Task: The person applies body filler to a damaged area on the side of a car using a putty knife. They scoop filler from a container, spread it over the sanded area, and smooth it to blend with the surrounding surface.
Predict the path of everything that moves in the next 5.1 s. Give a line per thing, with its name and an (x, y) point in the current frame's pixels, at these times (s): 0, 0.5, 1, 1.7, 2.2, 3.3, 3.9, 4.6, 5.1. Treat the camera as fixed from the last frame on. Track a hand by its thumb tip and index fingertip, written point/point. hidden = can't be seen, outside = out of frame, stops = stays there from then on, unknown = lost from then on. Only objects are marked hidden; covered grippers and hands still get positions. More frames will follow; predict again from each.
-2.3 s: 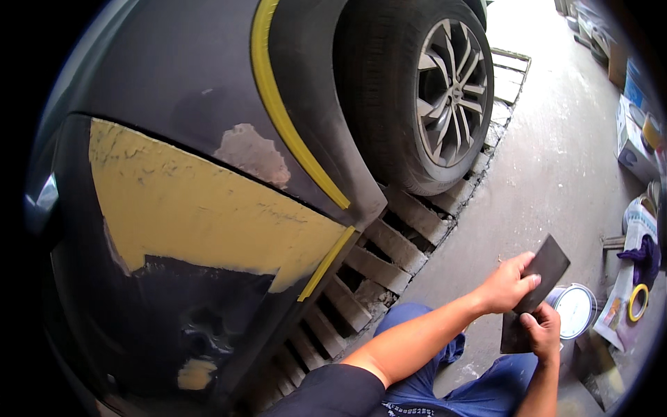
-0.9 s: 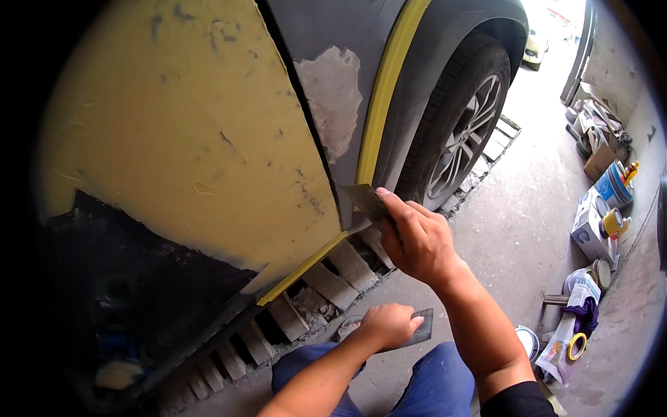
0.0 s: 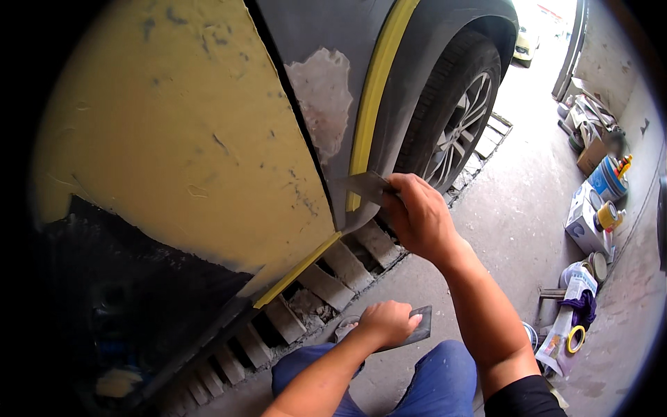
dark metal putty scraper: (365, 188) (359, 180) (357, 177) (462, 288) (477, 330) (518, 331) (508, 328) (492, 350) (492, 353)
wide gray metal putty scraper: (415, 326) (416, 328) (415, 327) (433, 324) (435, 333) (474, 312) (493, 290) (515, 318) (517, 317)
left hand: (419, 317)/(402, 321) (420, 319)/(403, 322) (419, 317)/(402, 321) (448, 293)/(442, 288) (467, 299)/(474, 288) (486, 290)/(475, 293) (496, 290)/(497, 275) (507, 321)/(512, 307) (509, 321)/(513, 308)
right hand: (392, 200)/(386, 184) (394, 186)/(381, 170) (397, 180)/(382, 165) (470, 297)/(469, 280) (486, 336)/(487, 319) (529, 336)/(510, 318) (506, 330)/(515, 311) (500, 336)/(502, 320) (503, 337)/(502, 324)

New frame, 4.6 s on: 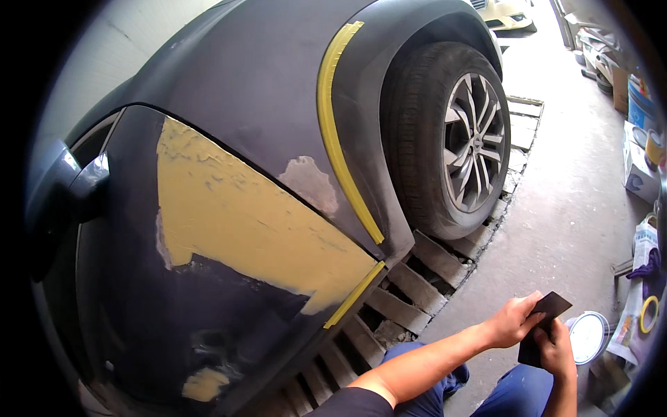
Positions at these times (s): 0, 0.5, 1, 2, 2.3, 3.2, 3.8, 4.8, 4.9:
dark metal putty scraper: (532, 348) (532, 352) (536, 346) (545, 361) (555, 353) (566, 333) (545, 330) (564, 298) (565, 301)
wide gray metal putty scraper: (549, 310) (552, 307) (551, 291) (516, 340) (515, 345) (513, 339) (519, 325) (528, 351) (523, 358)
left hand: (541, 314)/(545, 298) (543, 314)/(547, 299) (540, 298)/(541, 286) (543, 314)/(540, 311) (543, 325)/(536, 326) (539, 307)/(527, 310) (541, 294)/(536, 295) (547, 314)/(541, 316) (544, 323)/(537, 326)
right hand: (539, 332)/(539, 314) (542, 332)/(541, 318) (543, 334)/(544, 318) (552, 338)/(550, 326) (560, 333)/(557, 327) (581, 319)/(576, 311) (585, 310)/(581, 319) (565, 307)/(566, 300) (566, 306)/(569, 299)

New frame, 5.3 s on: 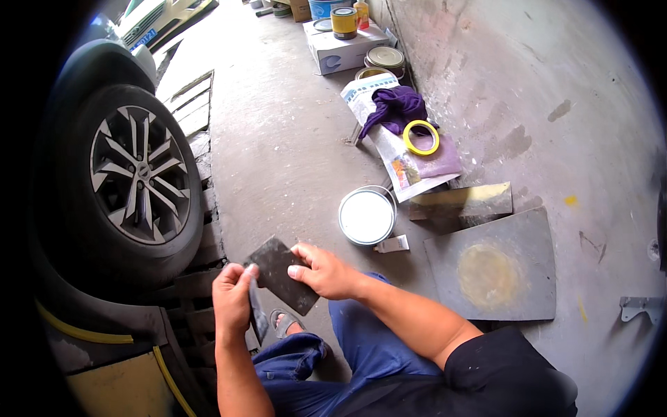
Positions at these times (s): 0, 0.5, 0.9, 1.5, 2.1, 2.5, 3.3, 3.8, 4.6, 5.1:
dark metal putty scraper: (281, 274) (276, 276) (265, 279) (284, 271) (288, 273) (296, 256) (339, 252) (400, 217) hidden hidden
wide gray metal putty scraper: (256, 308) (255, 311) (250, 315) (266, 299) (256, 294) (260, 294) (284, 290) (311, 272) (347, 272) (346, 276)
round white can lid: (367, 216) (367, 216) (367, 216) (368, 218) (414, 286) (412, 278) stops
left hand: (252, 267)/(252, 278) (240, 265)/(243, 278) (232, 268)/(236, 278) (251, 258)/(249, 254) (247, 245)/(249, 257) (257, 236)/(257, 251) (300, 247)/(302, 255) (317, 240)/(317, 248) (345, 271)/(346, 239) (344, 273)/(345, 240)
right hand: (291, 270)/(288, 264) (320, 237)/(310, 238) (400, 213)/(404, 208) (393, 222)/(393, 217) (406, 304)/(411, 300) (341, 276)/(321, 254) (360, 251)/(347, 239) (410, 220)/(405, 211) (363, 220)/(361, 219) (364, 230)/(356, 225)

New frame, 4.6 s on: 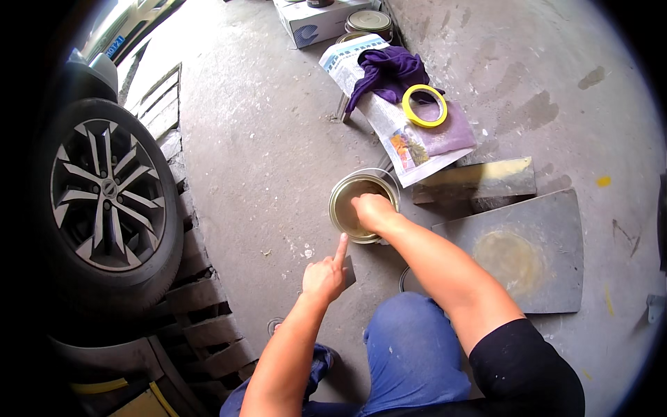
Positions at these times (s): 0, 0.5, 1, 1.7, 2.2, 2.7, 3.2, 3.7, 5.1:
dark metal putty scraper: hidden hidden hidden (392, 208) (397, 223) (373, 319) (341, 252) (347, 205) (403, 202)
wide gray metal putty scraper: (347, 274) (346, 279) (346, 280) (334, 274) (328, 267) (293, 287) (283, 289) (298, 276) (368, 242)
left hand: (345, 272)/(342, 236) (344, 275)/(342, 236) (343, 276)/(340, 235) (332, 266)/(323, 244) (315, 246)/(323, 228) (284, 292)/(296, 244) (271, 284)/(282, 241) (272, 275)/(279, 229) (313, 278)/(324, 240)
right hand: (360, 210)/(358, 209) (363, 222)/(353, 216) (357, 211)/(345, 205) (413, 216)/(403, 203) (446, 239)/(462, 241) (404, 312)/(413, 334) (372, 257)/(347, 275) (383, 219)/(356, 219) (407, 235)/(386, 185)

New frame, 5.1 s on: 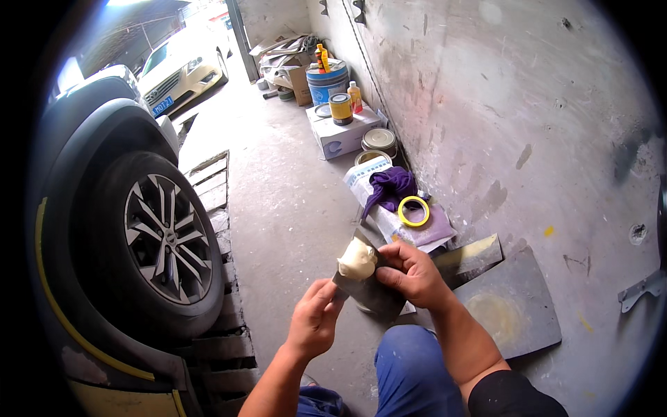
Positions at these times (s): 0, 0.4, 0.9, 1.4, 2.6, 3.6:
dark metal putty scraper: (379, 261) (336, 281) (359, 256) (357, 277) (361, 287) (362, 284)
wide gray metal putty scraper: (367, 283) (323, 307) (332, 303) (329, 303) (303, 275) (344, 280)
left hand: (339, 301)/(346, 280) (310, 302)/(315, 279) (315, 301)/(321, 285) (315, 302)/(321, 288) (293, 280)/(291, 263) (328, 298)/(331, 276)
right hand: (381, 273)/(373, 255) (372, 290)/(349, 290) (380, 287)/(367, 248) (380, 294)/(357, 267) (383, 296)/(371, 280) (366, 285)/(359, 267)

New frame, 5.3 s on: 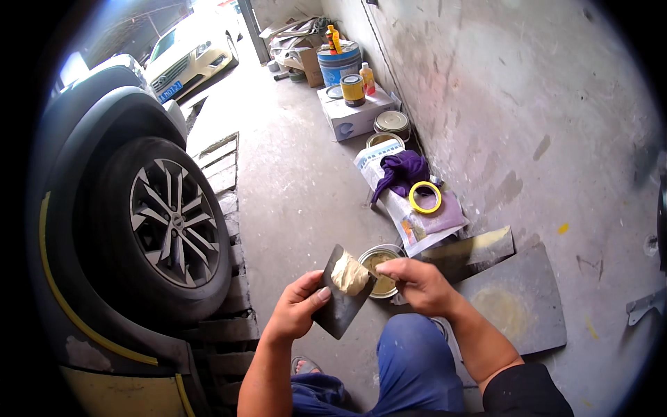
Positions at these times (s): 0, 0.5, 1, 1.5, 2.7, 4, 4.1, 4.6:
dark metal putty scraper: (384, 277) (403, 291) (391, 288) (374, 272) (297, 276) (273, 290) stops
wide gray metal putty scraper: (343, 292) (346, 303) (352, 307) (345, 295) (280, 294) (263, 310) stops
round white can lid: (439, 329) hidden hidden hidden (424, 337) (382, 273) stops
small white hardener tube: hidden hidden hidden (403, 298) (403, 298) (403, 298) (403, 298) (400, 312)
left hand: (330, 293)/(338, 275) (335, 303)/(346, 283) (334, 305)/(347, 289) (332, 294)/(338, 279) (268, 303)/(268, 282) (251, 316)/(249, 298) stops
right hand: (400, 282)/(385, 261) (410, 287)/(384, 279) (392, 283)/(374, 274) (407, 293)/(385, 283) (442, 327)/(443, 325) (408, 285)/(409, 280) (412, 294)/(412, 289) (409, 315)/(404, 306)

